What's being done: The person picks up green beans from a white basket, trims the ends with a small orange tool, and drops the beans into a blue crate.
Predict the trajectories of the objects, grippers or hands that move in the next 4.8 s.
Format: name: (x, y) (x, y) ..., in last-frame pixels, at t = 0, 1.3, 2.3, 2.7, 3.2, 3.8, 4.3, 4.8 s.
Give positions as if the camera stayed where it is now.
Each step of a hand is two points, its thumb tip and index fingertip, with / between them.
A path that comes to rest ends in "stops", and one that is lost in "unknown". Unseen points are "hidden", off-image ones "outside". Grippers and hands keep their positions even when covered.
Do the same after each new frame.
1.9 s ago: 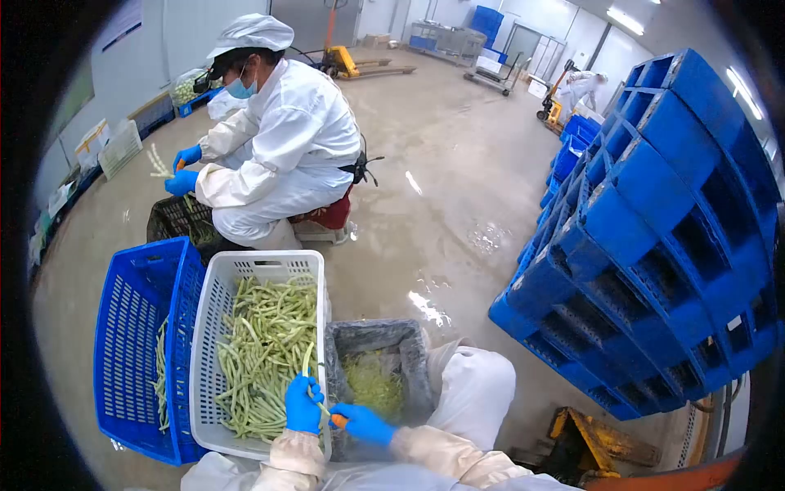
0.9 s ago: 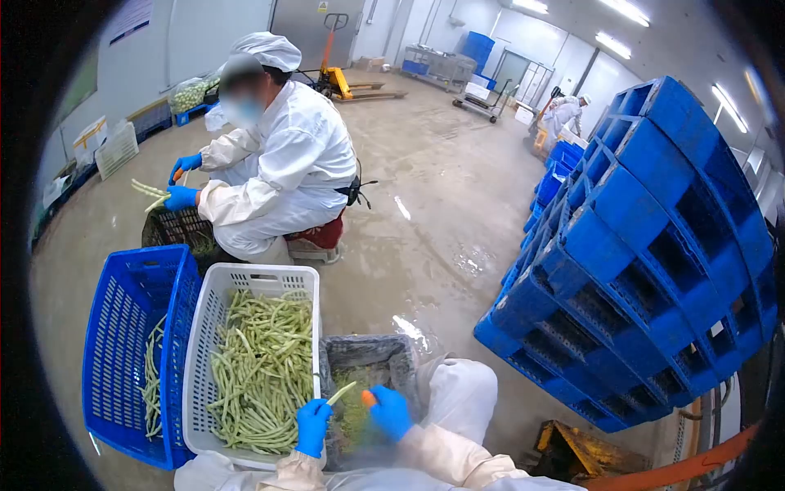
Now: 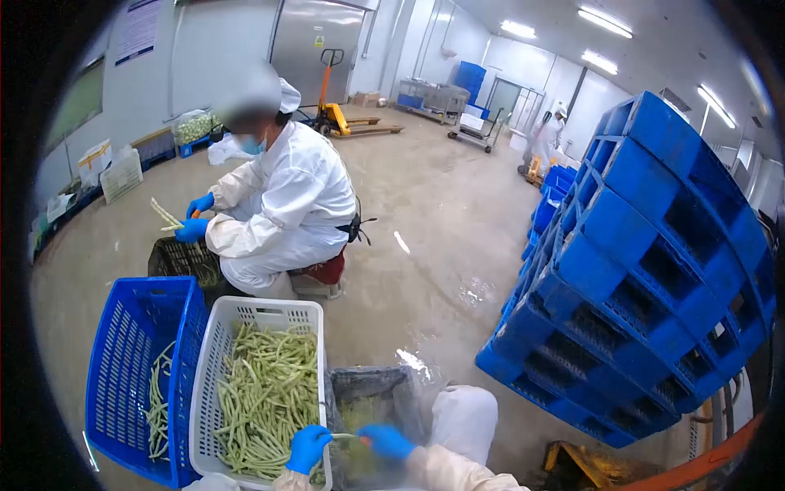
small orange trimming tool: (364, 441) (363, 429) (362, 434) (358, 440) (367, 434) (359, 435) (355, 442) (345, 453)
left hand: (330, 438)/(327, 434) (336, 451)/(333, 450) (329, 437)/(326, 432) (302, 424)/(301, 419) (136, 409)/(131, 398) (253, 434)/(253, 432) (268, 442)/(266, 442) (295, 415)/(304, 413)
right hand: (362, 439)/(359, 433) (360, 429)/(357, 427) (358, 433)/(355, 437) (354, 439)/(347, 440) (364, 435)/(362, 433) (356, 434)/(350, 431) (350, 440)/(346, 438) (343, 449)/(338, 437)

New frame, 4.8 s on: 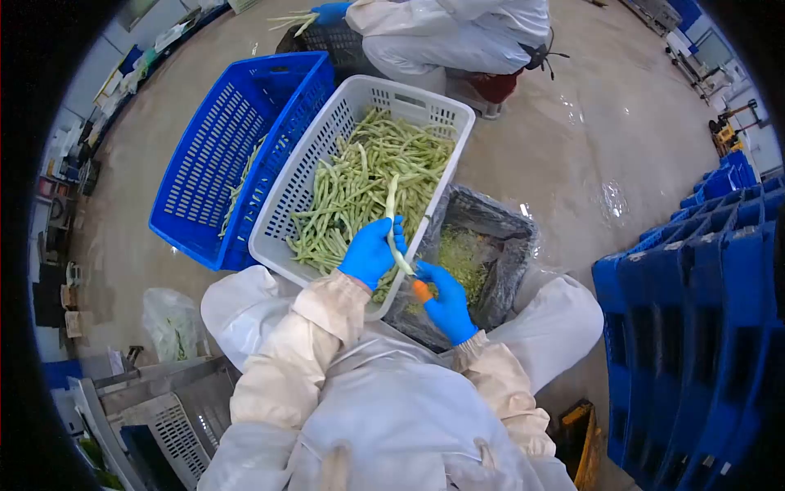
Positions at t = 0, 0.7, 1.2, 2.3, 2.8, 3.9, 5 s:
small orange trimming tool: (421, 290) (431, 295) (447, 286) (468, 275) (437, 278) (423, 297) (452, 283)
green bean: (391, 227) (422, 248) (387, 283) (207, 181) hidden hidden hidden
pair of green beans: hidden hidden hidden hidden hidden (382, 230) (392, 273)
left hand: (387, 220)/(400, 221) (418, 254)/(422, 256) (382, 283)/(391, 279) (209, 180)/(214, 177) (320, 216)/(321, 217) (381, 231)/(390, 227) (383, 286)/(389, 281)
right hand: (421, 283)/(423, 267) (434, 293)/(435, 282) (447, 280)/(448, 262) (461, 274)/(458, 272) (435, 275)/(436, 270) (420, 293)/(419, 280) (454, 280)/(449, 263)

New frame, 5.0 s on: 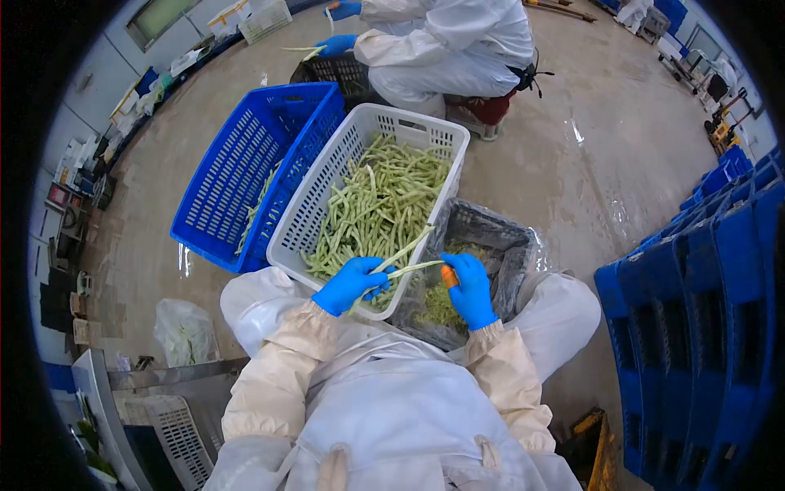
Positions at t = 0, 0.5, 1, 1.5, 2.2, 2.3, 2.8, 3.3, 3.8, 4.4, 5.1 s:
small orange trimming tool: (449, 275) (441, 282) (453, 275) (447, 287) (426, 283) (432, 281) (459, 269) (465, 271) (441, 281) (433, 287) (448, 281)
pair of green beans: (395, 266) (387, 273) (399, 276) (293, 194) hidden hidden hidden hidden hidden hidden hidden
green bean: hidden hidden hidden hidden (391, 218) (398, 222) (406, 261) (417, 264) (401, 226) (431, 243) hidden
left hand: (387, 278)/(393, 275) (381, 282)/(384, 283) (400, 286)/(406, 287) (290, 214)/(295, 214) (392, 232)/(400, 222) (398, 236)/(407, 227) (389, 270)/(395, 266) (412, 276)/(416, 271) (407, 226)/(419, 216) (418, 254)/(422, 238) (333, 240)/(333, 241)
right hand: (451, 273)/(446, 256) (440, 279)/(436, 267) (449, 265)/(440, 267) (440, 289)/(443, 285) (424, 277)/(426, 261) (431, 275)/(434, 258) (457, 261)/(452, 250) (460, 264)/(453, 260) (435, 276)/(426, 272) (434, 279)/(431, 279) (448, 278)/(452, 270)

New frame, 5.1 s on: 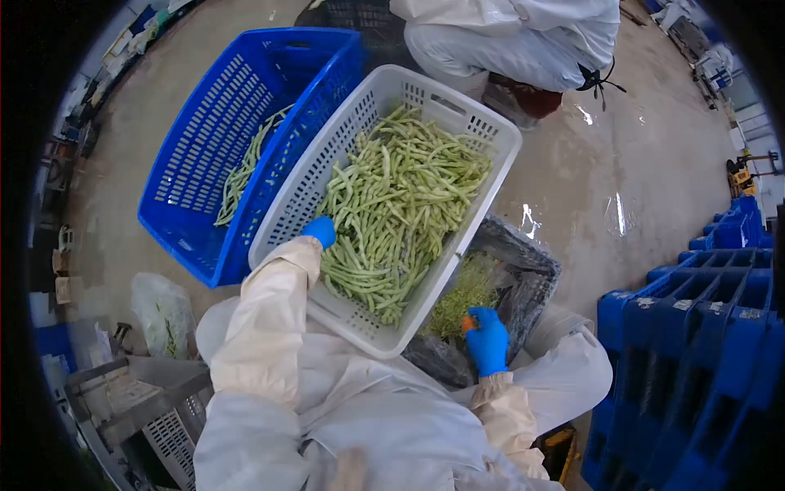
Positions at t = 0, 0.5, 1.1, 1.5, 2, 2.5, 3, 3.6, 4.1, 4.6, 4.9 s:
small orange trimming tool: (469, 324) (455, 324) (448, 337) (442, 335) (447, 331) (466, 342) (563, 332) (489, 340) (497, 322) (460, 321) (454, 321)
green bean: hidden hidden hidden hidden (390, 221) (445, 274) (440, 312) (430, 329) (194, 163) hidden hidden
left hand: (330, 230)/(329, 231) (350, 228)/(350, 229) (353, 209)/(350, 210) (341, 231)/(339, 231) (394, 260)/(399, 256) (458, 309)/(459, 301) (430, 325)/(435, 318) (421, 340)/(427, 332) (205, 175)/(209, 170) (351, 228)/(343, 227) (370, 238)/(372, 238)
right hand: (470, 320)/(475, 312) (454, 320)/(457, 314) (447, 335)/(449, 329) (442, 334)/(445, 331) (446, 326)/(448, 314) (464, 340)/(467, 327) (545, 329)/(551, 323) (482, 337)/(482, 327) (489, 322)/(492, 316) (458, 318)/(464, 306) (451, 316)/(454, 307)

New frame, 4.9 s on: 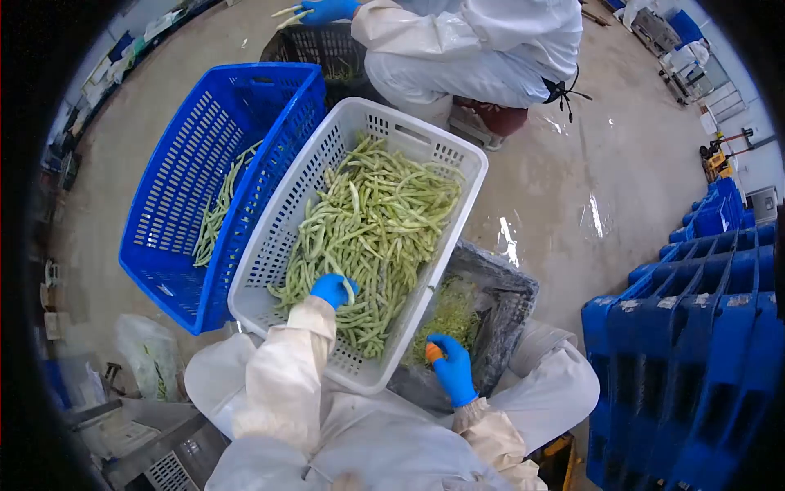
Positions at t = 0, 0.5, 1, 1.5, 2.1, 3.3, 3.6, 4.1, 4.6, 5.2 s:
small orange trimming tool: (433, 352) (435, 372) (438, 377) (430, 389) (522, 350) (462, 357) (462, 345) (442, 346) (442, 360) (458, 375)
green bean: (345, 282) (411, 311) (424, 335) (420, 330) (392, 359) (233, 276) hidden hidden hidden hidden
green bean: hidden hidden hidden hidden hidden hidden hidden hidden (396, 340) (412, 367)
left hand: (345, 274)/(347, 274) (408, 300)/(422, 291) (421, 306)/(429, 301) (417, 315)/(423, 316) (379, 369)/(386, 366) (223, 275)/(235, 263) (248, 236)/(247, 232) (345, 316)/(345, 313) (386, 340)/(392, 332) (408, 369)/(418, 363)
right hand: (430, 348)/(432, 338) (431, 368)/(425, 358) (436, 374)/(433, 366) (431, 389)/(432, 380) (517, 351)/(519, 348) (457, 353)/(451, 354) (464, 344)/(469, 330) (445, 347)/(445, 331) (442, 355)/(440, 343) (451, 373)/(442, 369)

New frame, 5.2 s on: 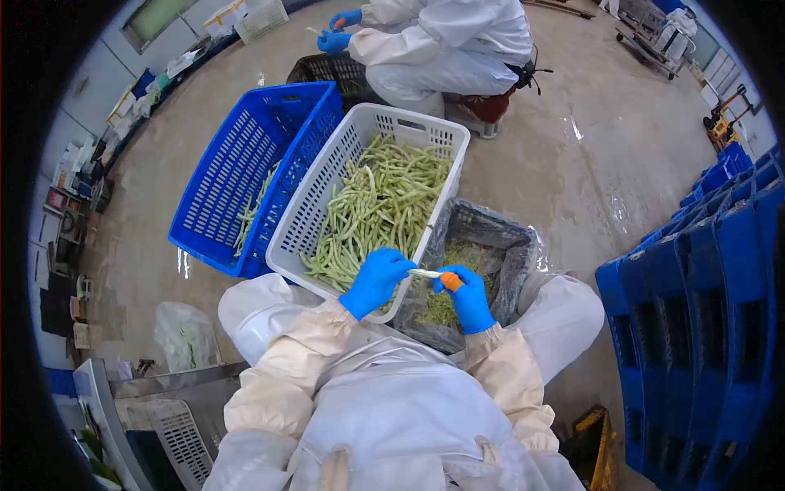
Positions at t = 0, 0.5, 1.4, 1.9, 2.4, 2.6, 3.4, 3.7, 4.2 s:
small orange trimming tool: (450, 281) (460, 276) (413, 307) (385, 324) (491, 262) (463, 280) (437, 271) (431, 281) (448, 281)
green bean: (408, 273) (376, 233) (403, 253) (413, 244) (247, 167) hidden hidden hidden hidden
green bean: hidden hidden hidden hidden hidden hidden (381, 246) (394, 267) (408, 268)
left hand: (406, 276)/(413, 269) (365, 215)/(377, 205) (400, 222)/(402, 208) (409, 253)/(408, 240) (256, 173)/(245, 163) (320, 212)/(316, 212) (376, 254)/(376, 248) (383, 272)/(390, 263) (395, 276)/(403, 267)
right hand: (442, 277)/(436, 276) (466, 271)/(465, 264) (412, 303)/(410, 299) (382, 322)/(381, 320) (489, 259)/(481, 261) (467, 270)/(471, 270) (435, 267)/(436, 261) (428, 278)/(419, 275) (441, 276)/(433, 277)

